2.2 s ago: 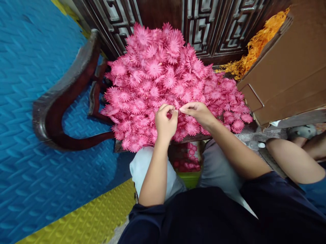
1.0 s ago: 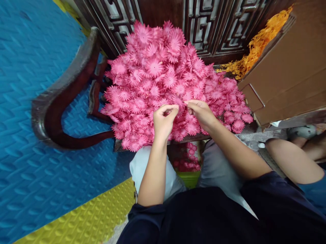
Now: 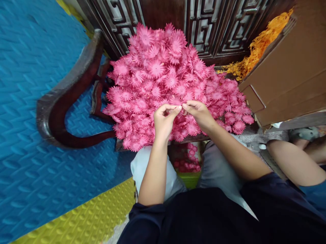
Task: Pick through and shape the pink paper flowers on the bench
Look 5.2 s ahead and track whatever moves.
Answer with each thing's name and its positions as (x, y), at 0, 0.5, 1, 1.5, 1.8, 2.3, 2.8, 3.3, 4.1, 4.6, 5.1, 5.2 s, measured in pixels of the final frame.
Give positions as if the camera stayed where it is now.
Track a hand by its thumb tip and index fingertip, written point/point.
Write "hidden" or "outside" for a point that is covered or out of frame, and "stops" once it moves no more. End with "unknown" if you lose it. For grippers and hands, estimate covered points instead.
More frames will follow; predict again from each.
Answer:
stack of pink paper flowers: (182, 106) (186, 100) (181, 105) (183, 100) (182, 103) (182, 109) (180, 110) (180, 103) (182, 106) (183, 105) (183, 107) (180, 107)
left hand: (180, 107)/(178, 108) (142, 98)/(142, 100) (180, 106)/(181, 107) (152, 101)/(154, 102) (149, 100)/(139, 95) (181, 108)/(181, 109) (177, 107)/(176, 111) (173, 105)/(171, 106) (180, 107)/(182, 108) (180, 107)/(181, 108) (180, 108)/(182, 109) (178, 108)/(180, 110)
right hand: (181, 105)/(184, 111) (189, 100)/(191, 105) (181, 106)/(185, 107) (186, 101)/(190, 108) (187, 103)/(188, 107) (182, 109)/(182, 110) (182, 110)/(181, 110) (185, 106)/(185, 105) (184, 106)/(184, 106) (183, 105)/(184, 106) (185, 103)/(185, 107) (181, 106)/(181, 107)

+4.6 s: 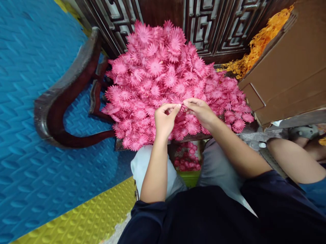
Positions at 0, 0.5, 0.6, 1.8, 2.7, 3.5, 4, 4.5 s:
left hand: (180, 106)/(180, 107) (180, 107)/(182, 108) (177, 107)/(179, 109) (172, 101)/(175, 105) (171, 99)/(174, 104) (177, 101)/(178, 105) (179, 101)/(179, 105) (180, 106)/(180, 109)

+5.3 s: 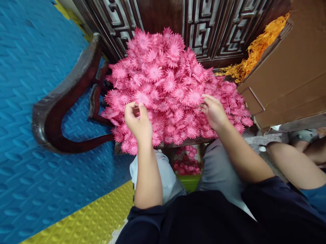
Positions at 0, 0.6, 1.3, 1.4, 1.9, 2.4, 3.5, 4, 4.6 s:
stack of pink paper flowers: (195, 98) (181, 110) (182, 110) (182, 110) (180, 109) (181, 105) (180, 105) (161, 111) (155, 111)
left hand: (139, 103)/(139, 106) (182, 110)/(180, 108) (181, 109)/(182, 108) (181, 109)/(181, 108) (178, 107)/(179, 110) (175, 105)/(177, 110) (152, 104)/(155, 108) (148, 107)/(151, 112) (147, 109)/(151, 112)
right hand: (201, 96)/(202, 98) (182, 109)/(182, 108) (183, 110)/(182, 109) (183, 110)/(182, 110) (184, 108)/(185, 109) (185, 104)/(188, 106) (184, 103)/(186, 103) (168, 109)/(168, 109) (159, 112)/(157, 109)

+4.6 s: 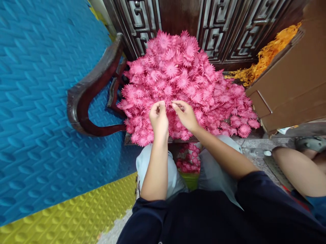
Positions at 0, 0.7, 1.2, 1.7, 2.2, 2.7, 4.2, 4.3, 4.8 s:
stack of pink paper flowers: (169, 104) (182, 102) (181, 100) (186, 104) (184, 106) (185, 106) (181, 106) (182, 106) (177, 105)
left hand: (163, 101)/(165, 105) (180, 102)/(181, 104) (179, 104)/(180, 106) (187, 107)/(184, 106) (180, 109)/(183, 107) (182, 110)/(184, 107) (182, 108)/(178, 107) (182, 108)/(177, 106) (178, 106)/(175, 100)
right hand: (172, 105)/(170, 103) (183, 102)/(183, 102) (184, 102)/(183, 104) (187, 102)/(185, 106) (186, 102)/(185, 106) (186, 101)/(186, 105) (182, 107)/(184, 109) (182, 107)/(184, 108) (180, 109)/(180, 105)

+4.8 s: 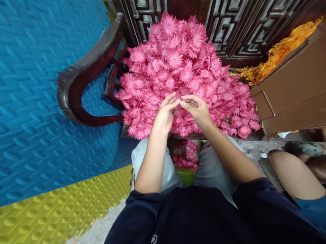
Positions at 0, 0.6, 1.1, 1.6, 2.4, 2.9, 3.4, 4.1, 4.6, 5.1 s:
stack of pink paper flowers: (179, 99) (180, 97) (182, 99) (196, 90) (182, 98) (182, 98) (180, 97) (182, 101) stops
left hand: (179, 101)/(177, 94) (180, 99)/(177, 94) (181, 100)/(178, 96) (141, 91)/(139, 90) (180, 100)/(178, 105) (179, 98)/(177, 102) (177, 98)/(176, 104) (178, 100)/(177, 102) (182, 102)/(182, 101) (182, 101)/(182, 104)
right hand: (181, 104)/(181, 99) (181, 102)/(184, 99) (183, 100)/(184, 104) (195, 94)/(196, 97) (185, 99)/(185, 101) (181, 103)/(184, 105) (182, 103)/(186, 108) (183, 101)/(186, 103) (185, 99)/(186, 101) (185, 99)/(186, 99)

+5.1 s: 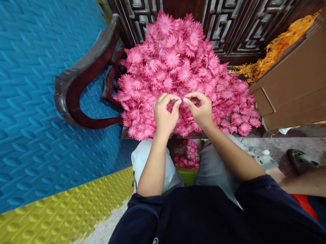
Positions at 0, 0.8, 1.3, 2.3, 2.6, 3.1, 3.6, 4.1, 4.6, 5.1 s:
left hand: (180, 100)/(181, 103) (180, 100)/(177, 105) (178, 100)/(180, 103) (177, 102)/(180, 94) (182, 101)/(183, 91) (182, 101)/(181, 100) (180, 101)/(179, 105) (176, 101)/(183, 101) (180, 102)/(180, 95) (179, 101)/(181, 103)
right hand: (184, 98)/(185, 98) (184, 102)/(185, 103) (182, 101)/(183, 101) (179, 102)/(180, 100) (180, 101)/(179, 101) (183, 99)/(185, 100) (180, 102)/(183, 103) (182, 102)/(183, 105) (182, 100)/(184, 100) (181, 102)/(183, 104)

